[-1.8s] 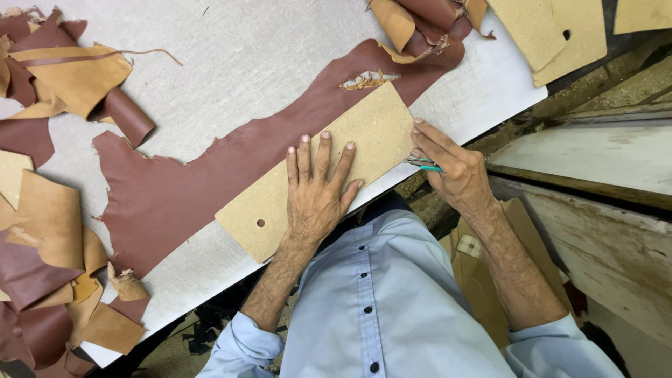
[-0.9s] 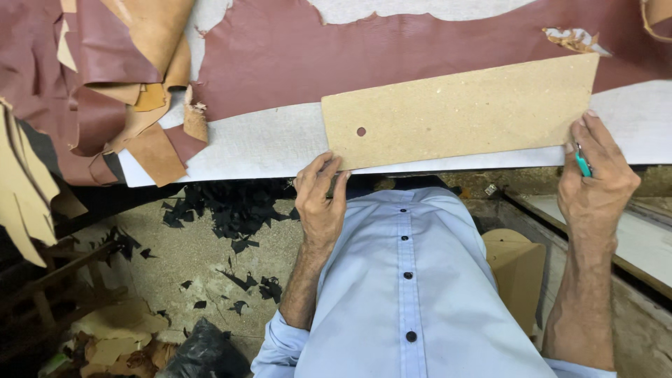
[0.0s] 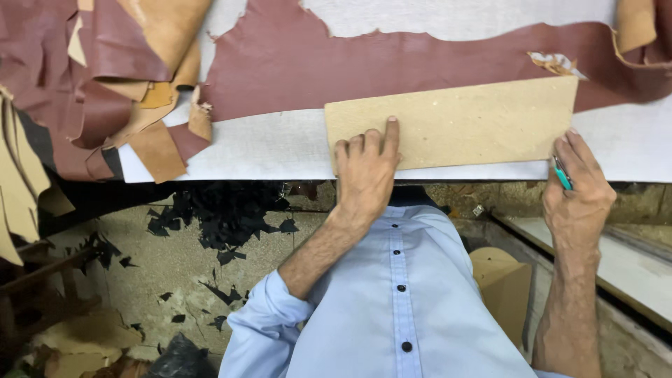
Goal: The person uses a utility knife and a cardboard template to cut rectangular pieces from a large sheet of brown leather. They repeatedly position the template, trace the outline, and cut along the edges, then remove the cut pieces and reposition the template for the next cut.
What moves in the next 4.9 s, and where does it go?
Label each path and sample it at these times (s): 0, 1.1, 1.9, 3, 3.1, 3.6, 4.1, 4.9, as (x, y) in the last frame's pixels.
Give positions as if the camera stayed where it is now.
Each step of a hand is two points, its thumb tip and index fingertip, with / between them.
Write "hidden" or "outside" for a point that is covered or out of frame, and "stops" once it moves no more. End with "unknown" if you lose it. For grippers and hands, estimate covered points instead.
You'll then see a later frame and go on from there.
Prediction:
rectangular cardboard template with hole: (454, 124) (458, 135) (431, 146) (425, 124) (432, 124) (442, 125) (465, 127) (468, 133)
teal utility knife: (562, 176) (366, 103) hidden (562, 100) (552, 147) (555, 218) (337, 153) (368, 203)
left hand: (399, 159)/(385, 127) (418, 175)/(398, 141) (400, 186)/(381, 139) (448, 141)/(513, 107) (453, 137)/(519, 101) (448, 130)/(500, 101) (410, 109)/(451, 104) (392, 126)/(460, 112)
right hand: (553, 158)/(558, 140) (367, 114)/(348, 101) (499, 111)/(488, 95) (558, 132)/(570, 109) (550, 166)/(557, 147) (552, 221)/(567, 210) (339, 163)/(343, 144) (362, 207)/(372, 193)

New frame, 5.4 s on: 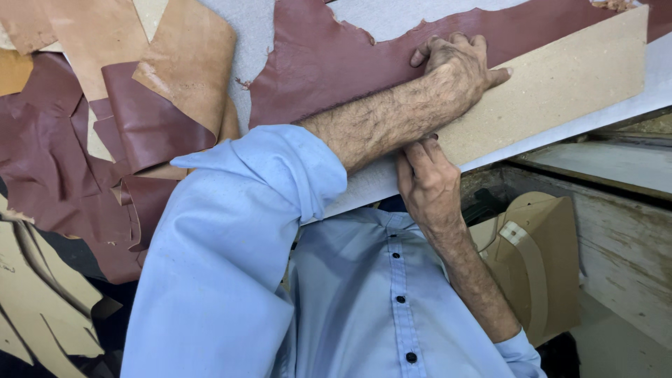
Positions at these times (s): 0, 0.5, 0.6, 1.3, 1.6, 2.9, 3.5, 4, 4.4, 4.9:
rectangular cardboard template with hole: (530, 97) (532, 96) (529, 97) (529, 100) (553, 92) (345, 27) (339, 3) stops
teal utility knife: hidden hidden hidden (507, 216) (519, 207) (656, 120) (593, 158) (601, 104) (608, 62) (491, 156)
rectangular brown leather piece: hidden hidden hidden hidden hidden (562, 100) (557, 113) (629, 104) (559, 43) (559, 43)
pointed tan leather panel: (100, 37) (100, 37) (100, 37) (100, 37) (100, 37) (100, 37) (100, 37) (100, 37) (100, 37) outside
left hand: (439, 117)/(507, 75) (437, 129)/(507, 73) (437, 133)/(507, 75) (433, 137)/(485, 75) (451, 179)/(489, 98) (355, 103)/(344, 67) (444, 143)/(419, 75) (475, 165)/(470, 153) (297, 59)/(269, 36) outside
right hand: (404, 153)/(403, 139) (400, 163)/(397, 151) (399, 163)/(397, 151) (503, 223)/(515, 210) (502, 201)/(523, 184) (642, 107)/(653, 107) (568, 139)/(581, 119) (627, 49)/(658, 17) (578, 59)/(622, 26) (483, 145)/(503, 125)

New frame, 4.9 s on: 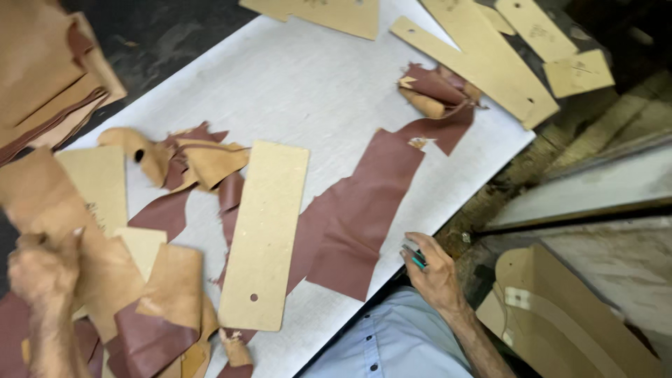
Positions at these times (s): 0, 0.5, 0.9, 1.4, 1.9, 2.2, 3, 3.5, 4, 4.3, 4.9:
teal utility knife: (416, 258) (406, 251) (389, 229) (383, 208) (390, 213) (385, 231) (399, 240) (323, 211) (396, 184) (403, 235) (483, 187)
rectangular brown leather piece: (364, 215) (364, 215) (364, 215) (364, 215) (336, 230) (319, 247) (295, 255) stops
rectangular brown leather piece with tan back: (160, 313) (160, 313) (160, 313) (160, 313) (160, 313) (160, 313) (268, 259) (264, 253) (320, 224) (309, 240) (411, 244)
pointed tan leather panel: (52, 208) (73, 216) (316, 274) (318, 247) (254, 289) (71, 273) (118, 285) stops
left hand: (83, 225)/(44, 236) (106, 221)/(103, 221) (323, 289)/(300, 249) (288, 265)/(272, 245) (230, 294)/(221, 280) (35, 274)/(5, 274) (313, 291)/(308, 260) (261, 309)/(231, 290) (237, 324)/(198, 320) (325, 287)/(293, 255) (344, 308)/(346, 299)
right hand: (406, 253)/(411, 235) (390, 247)/(394, 218) (371, 236)/(361, 219) (370, 216)/(370, 205) (373, 218)/(373, 209) (368, 236)/(367, 224) (378, 240)/(378, 224) (313, 221)/(327, 209) (378, 185)/(379, 172) (392, 229)/(376, 216) (454, 187)/(459, 180)

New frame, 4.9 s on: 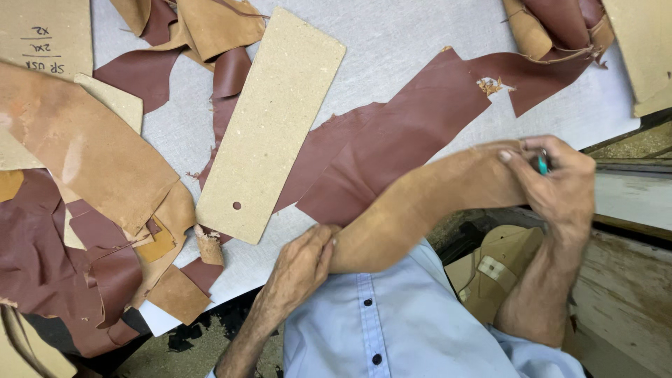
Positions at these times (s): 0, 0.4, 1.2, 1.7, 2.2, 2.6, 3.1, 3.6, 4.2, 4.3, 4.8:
rectangular cardboard template with hole: (271, 126) (271, 126) (271, 126) (271, 126) (271, 126) (271, 126) (266, 119) (443, 187) (427, 315) (430, 318) (543, 354)
teal utility knife: (542, 164) (475, 64) (477, 65) outside outside (427, 166) (408, 205) (446, 241) (423, 347) (428, 349) (488, 374)
rectangular brown leather piece: (397, 136) (394, 154) (398, 144) outside outside outside hidden hidden hidden hidden hidden
rectangular brown leather piece with tan back: (425, 200) (397, 147) (412, 146) outside outside outside hidden hidden hidden hidden hidden
left hand: (329, 240)/(335, 232) (331, 195)/(312, 172) (335, 195)/(327, 187) (209, 110)/(212, 81) outside outside (282, 172)/(222, 133) (392, 210)/(394, 201) (357, 265)/(338, 254) (352, 271)/(332, 261) (347, 287)/(330, 279)
right hand: (506, 151)/(516, 145) (452, 63)/(466, 64) (456, 80)/(475, 73) outside outside (404, 152)/(408, 141) (391, 201)/(393, 185) (434, 233)/(432, 211) (438, 321)/(434, 323) (441, 323)/(435, 333) (521, 356)/(515, 356)

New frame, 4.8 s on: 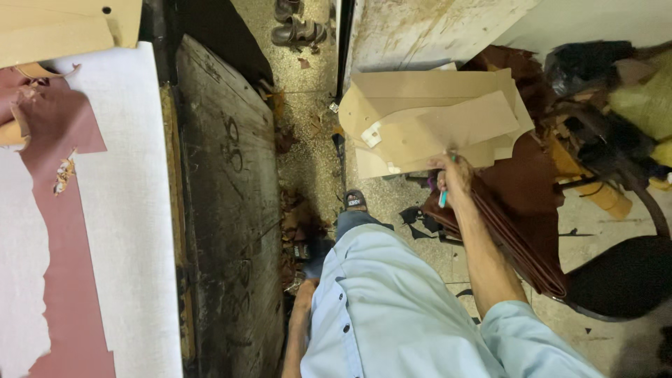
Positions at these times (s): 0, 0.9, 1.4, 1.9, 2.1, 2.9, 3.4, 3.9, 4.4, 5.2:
rectangular cardboard template with hole: (446, 128) (418, 122) (418, 122) hidden hidden hidden hidden hidden hidden hidden
teal utility knife: (444, 192) (359, 184) (218, 153) (176, 113) (161, 122) (135, 137) (173, 120) (160, 119) (171, 144) (169, 147)
large irregular brown leather sheet: (71, 278) (71, 278) (78, 266) (91, 300) (109, 333) (115, 312) (103, 303) (122, 321) (109, 285) (90, 286)
left hand: (329, 286)/(323, 295) (297, 266)/(297, 264) (101, 265)/(63, 277) (85, 357)/(103, 370) outside (130, 354)/(108, 372) (96, 311)/(105, 318) (139, 346)/(135, 359) (113, 270)/(98, 284) (147, 302)/(136, 316)
right hand: (436, 153)/(437, 158) (344, 189)/(345, 180) (207, 160)/(199, 146) (162, 124)/(155, 112) (149, 132)/(141, 121) (125, 153)/(117, 135) (163, 131)/(157, 115) (150, 133)/(144, 115) (160, 155)/(150, 141) (168, 160)/(151, 145)

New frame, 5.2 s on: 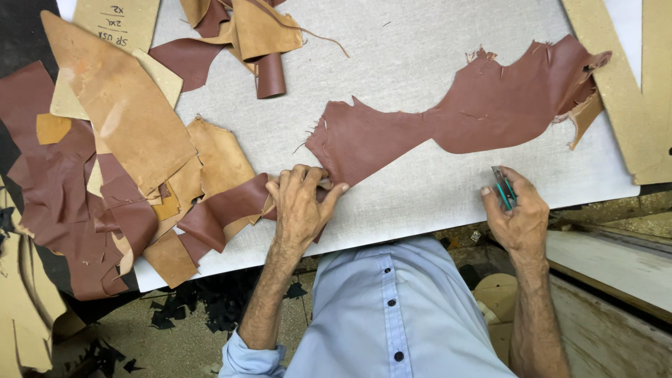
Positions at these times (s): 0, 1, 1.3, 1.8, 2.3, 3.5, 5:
teal utility knife: (504, 191) (348, 186) (338, 179) (371, 220) (434, 215) (482, 102) (483, 190)
large irregular brown leather sheet: (362, 147) (366, 144) (369, 144) (369, 146) (374, 148) (376, 157) (394, 160)
left hand: (344, 192)/(326, 180) (338, 190)/(332, 200) (339, 192)/(335, 200) (332, 194)/(328, 201) (351, 186)/(327, 163) (358, 209)/(321, 165) (361, 188)/(340, 174)
right hand: (489, 189)/(502, 171) (352, 196)/(348, 179) (351, 194)/(343, 176) (381, 235)/(375, 219) (420, 211)/(423, 197) (426, 131)/(411, 126) (472, 187)/(476, 177)

